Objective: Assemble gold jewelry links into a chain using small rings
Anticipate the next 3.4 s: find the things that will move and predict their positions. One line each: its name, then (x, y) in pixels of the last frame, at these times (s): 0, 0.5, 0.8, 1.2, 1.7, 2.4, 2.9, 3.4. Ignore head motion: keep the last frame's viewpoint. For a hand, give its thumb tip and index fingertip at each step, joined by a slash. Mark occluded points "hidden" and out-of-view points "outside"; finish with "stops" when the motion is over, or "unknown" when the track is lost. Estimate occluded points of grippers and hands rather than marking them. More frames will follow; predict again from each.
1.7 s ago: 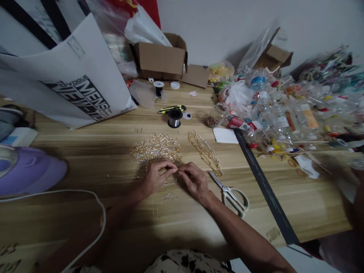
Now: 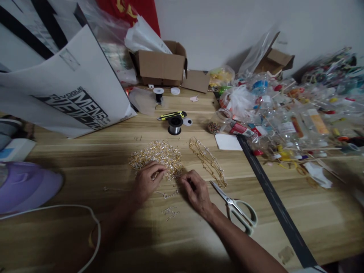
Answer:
left hand: (165, 170)/(167, 172) (169, 175)/(173, 175) (166, 171)/(167, 174) (166, 172)/(169, 173) (162, 167)/(165, 169) (165, 171)/(166, 174) (163, 167)/(167, 168) (153, 159)/(156, 159)

